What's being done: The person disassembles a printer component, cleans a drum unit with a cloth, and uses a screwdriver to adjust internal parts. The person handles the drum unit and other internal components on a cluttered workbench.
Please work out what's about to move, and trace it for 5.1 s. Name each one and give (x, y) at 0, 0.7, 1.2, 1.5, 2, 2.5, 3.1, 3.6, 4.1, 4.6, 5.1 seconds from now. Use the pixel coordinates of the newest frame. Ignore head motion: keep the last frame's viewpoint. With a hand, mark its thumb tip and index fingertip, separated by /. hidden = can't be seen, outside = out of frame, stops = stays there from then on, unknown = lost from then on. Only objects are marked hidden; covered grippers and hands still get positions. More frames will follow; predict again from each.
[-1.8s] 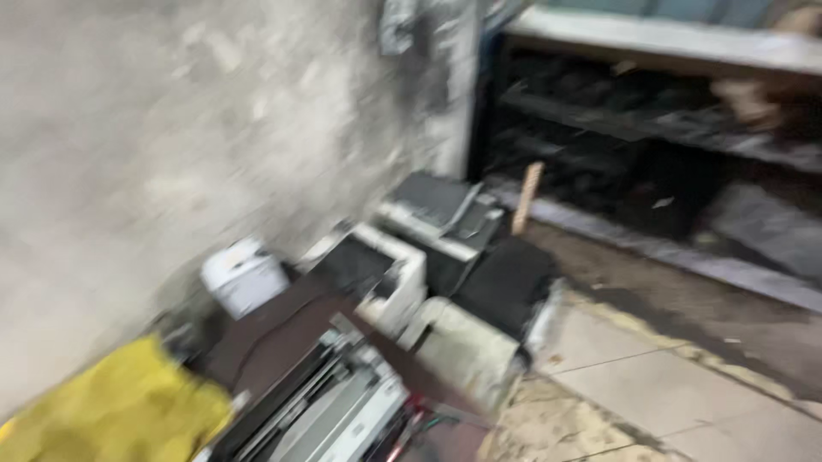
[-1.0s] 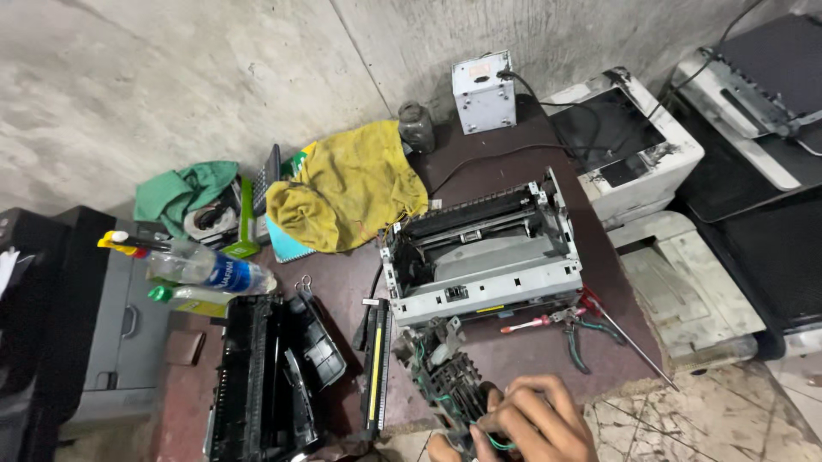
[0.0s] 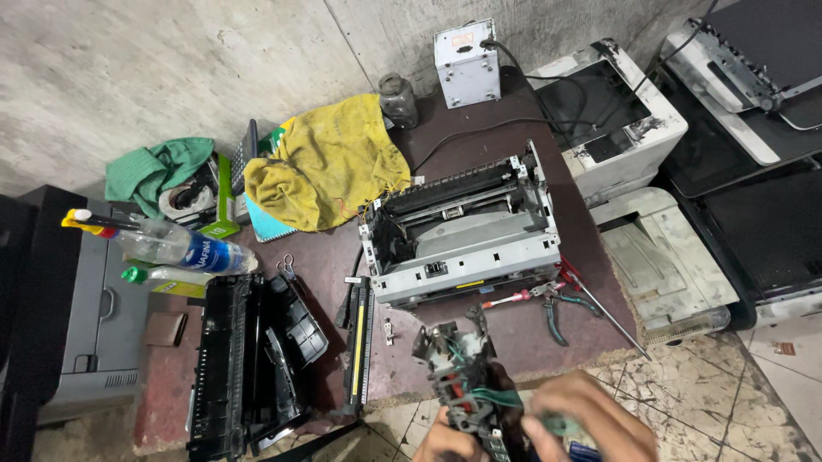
black fuser frame with red roller: (470, 391) (483, 377) (478, 378) (481, 375) (488, 375) (482, 380) (477, 372) (480, 380) (481, 381) (454, 393) (467, 338)
long grey heater bar with green wire: hidden (472, 387) (464, 383) (466, 379) (473, 378) (467, 383) (464, 376) (464, 384) (469, 387) (456, 396) (470, 341)
left hand: (490, 445)/(477, 433) (484, 433)/(486, 363) (487, 435)/(481, 368) (490, 431)/(480, 363) (493, 430)/(481, 363) (487, 441)/(470, 365) (490, 426)/(476, 363) (488, 438)/(475, 363) (491, 442)/(482, 372) (466, 414)/(458, 356) (476, 359)/(478, 312)
right hand: (519, 407)/(524, 387) (534, 392)/(533, 382) (534, 378)/(530, 371) (528, 379)/(521, 373) (530, 370)/(522, 371) (525, 367)/(523, 370) (511, 360)/(512, 352) (527, 356)/(522, 354) (551, 333)/(545, 331) (562, 317)/(560, 318) (559, 317)/(564, 313)

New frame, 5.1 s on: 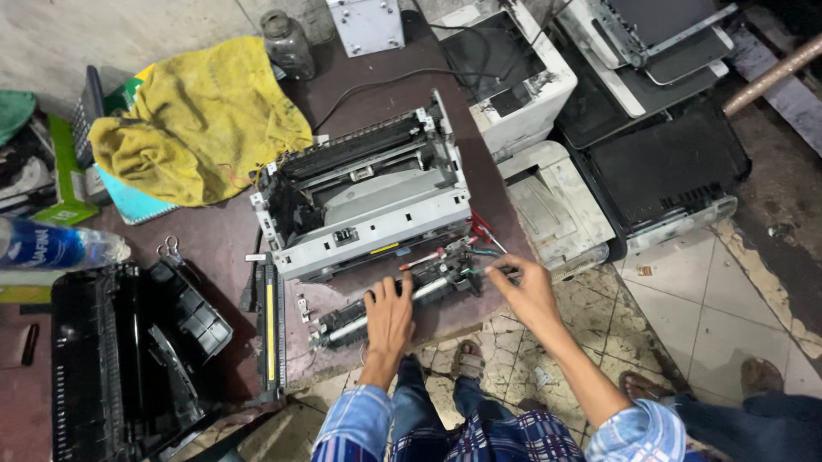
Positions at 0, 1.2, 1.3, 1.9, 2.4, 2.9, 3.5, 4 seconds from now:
long grey heater bar with green wire: (398, 305) (400, 321) (401, 319) (404, 335) (426, 360) (456, 368) (433, 343) (349, 307)
left hand: (405, 321)/(405, 274) (328, 352)/(317, 341) (326, 353)/(317, 341) (336, 365)/(334, 353) (345, 415)/(334, 391) (349, 451)/(349, 394) (232, 457)/(224, 438) (264, 402)/(283, 363)
right hand: (483, 272)/(487, 268) (471, 291)/(471, 280) (472, 291)/(471, 282) (488, 289)/(483, 284) (546, 301)/(546, 291) (554, 304)/(549, 294) (514, 285)/(517, 282) (440, 212)/(438, 210)

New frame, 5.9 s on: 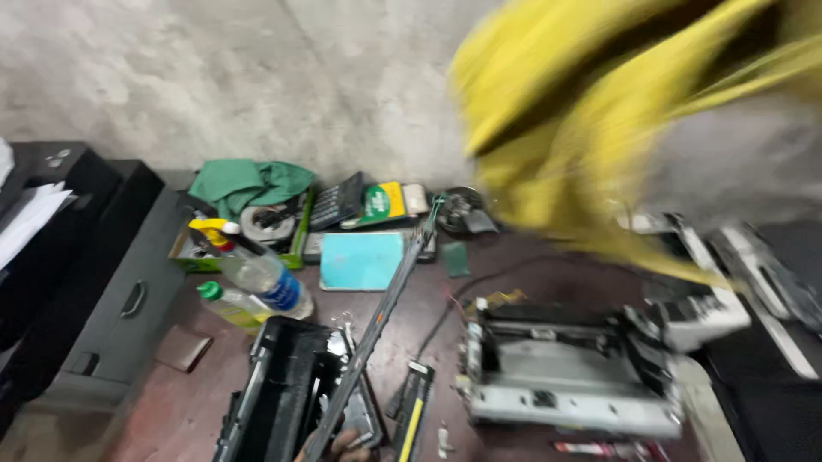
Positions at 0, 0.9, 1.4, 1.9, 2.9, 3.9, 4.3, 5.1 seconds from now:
long grey heater bar with green wire: (369, 340) outside outside outside outside outside outside outside
yellow cloth: (604, 122) outside outside outside outside outside outside outside
left hand: (334, 459)/(349, 422) outside outside outside outside outside outside outside
right hand: (528, 267)/(529, 253) outside outside outside outside outside outside outside

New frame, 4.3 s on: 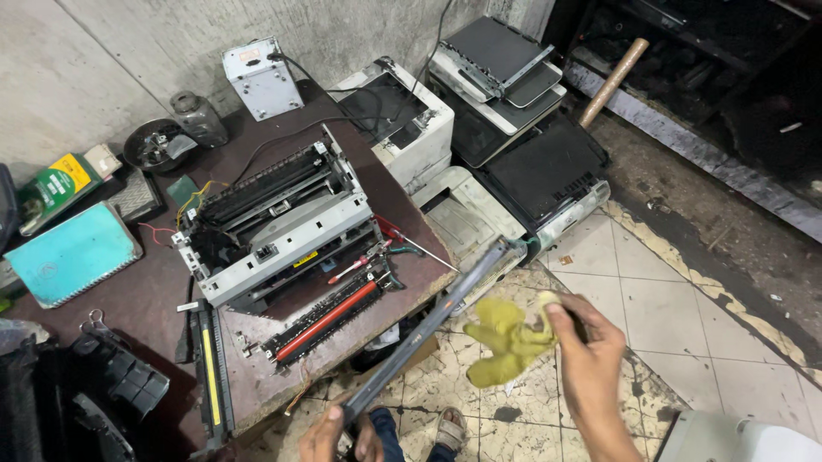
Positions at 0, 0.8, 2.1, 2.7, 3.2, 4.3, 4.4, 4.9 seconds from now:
long grey heater bar with green wire: (424, 331) (436, 374) (377, 335) (377, 334) (377, 335) (378, 331) (380, 326) (389, 329)
yellow cloth: (510, 339) (505, 335) (408, 320) (396, 339) (401, 332) (353, 373) stops
left hand: (333, 411)/(367, 395) (337, 442)/(371, 424) (340, 374)/(345, 377) (340, 372)/(345, 376) (339, 372)/(346, 376) (316, 377)/(342, 373) (316, 374)/(340, 370) (327, 371)/(339, 371)
right hand: (549, 310)/(549, 295) (504, 306)/(508, 286) (410, 300)/(409, 292) (409, 306)/(408, 307) (406, 316)/(399, 317) (355, 368)/(347, 364) (354, 374)/(344, 370) (355, 370)/(353, 365)

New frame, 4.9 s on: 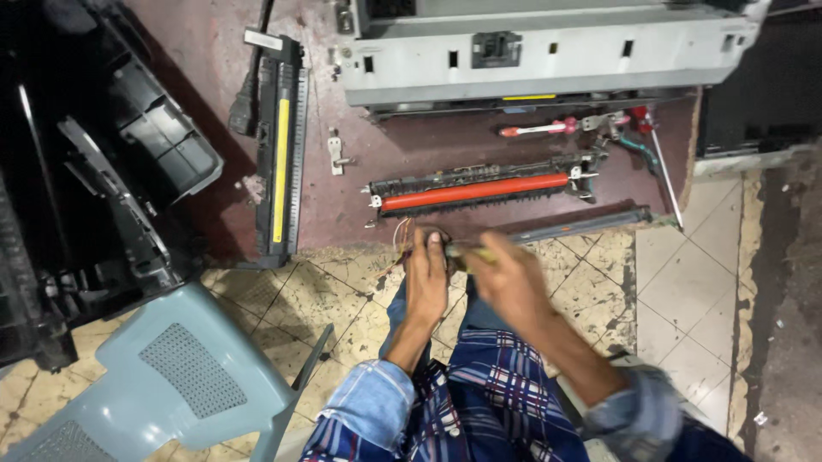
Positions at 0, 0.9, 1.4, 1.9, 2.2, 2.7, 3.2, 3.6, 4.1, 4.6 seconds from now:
yellow cloth: (473, 257) (531, 249) (566, 245) (650, 264) (589, 273) (546, 247) (576, 235) (562, 245) (526, 260) (518, 258)
left hand: (433, 232)/(438, 231) (437, 235)/(426, 223) (435, 236)/(441, 238) (443, 232)/(439, 230) (439, 228)/(446, 229) (436, 229)/(446, 237) (434, 232)/(431, 226) (438, 233)/(427, 224) (440, 231)/(423, 223) (438, 230)/(420, 222)
right hand: (471, 255)/(470, 245) (469, 265)/(458, 251) (576, 239)/(573, 232) (739, 228)/(735, 207) (704, 229)/(692, 209) (651, 243)/(657, 231) (588, 260)/(588, 223) (585, 266)/(585, 230) (545, 272)/(544, 242) (528, 272)/(519, 238)

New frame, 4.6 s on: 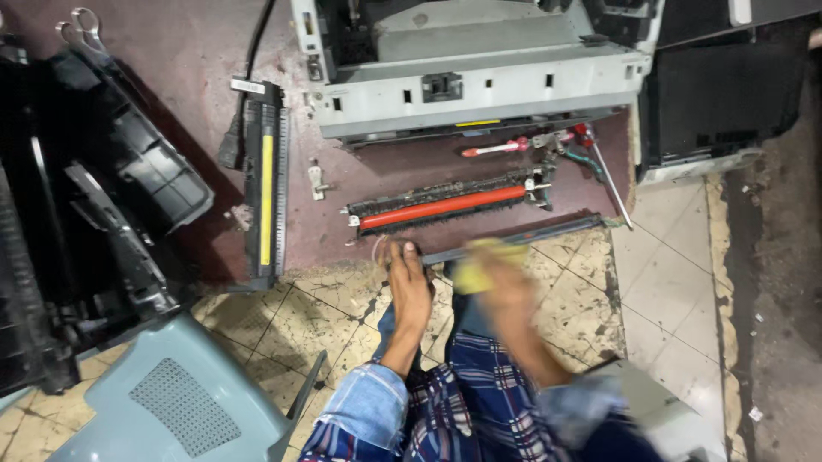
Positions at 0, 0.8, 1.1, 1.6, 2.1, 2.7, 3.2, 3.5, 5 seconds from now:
long grey heater bar with green wire: (506, 241) (513, 243) (495, 241) (507, 242) (580, 292) (447, 230) (401, 257) (448, 276) (433, 232)
yellow cloth: (485, 264) (454, 280) (551, 246) (452, 267) (536, 331) (633, 307) outside outside hidden
left hand: (407, 244)/(391, 239) (415, 246)/(400, 238) (406, 249)/(389, 241) (411, 245)/(413, 246) (469, 276)/(479, 291) (342, 302)/(360, 306) (306, 304)/(328, 306) (326, 303)/(347, 304) (333, 251)/(324, 257)
right hand: (492, 275)/(480, 245) (490, 286)/(463, 254) (565, 255)/(561, 224) (464, 288)/(470, 253) (588, 357)/(566, 329) (501, 260)/(493, 232) outside (621, 210)/(601, 189) (531, 210)/(533, 197)

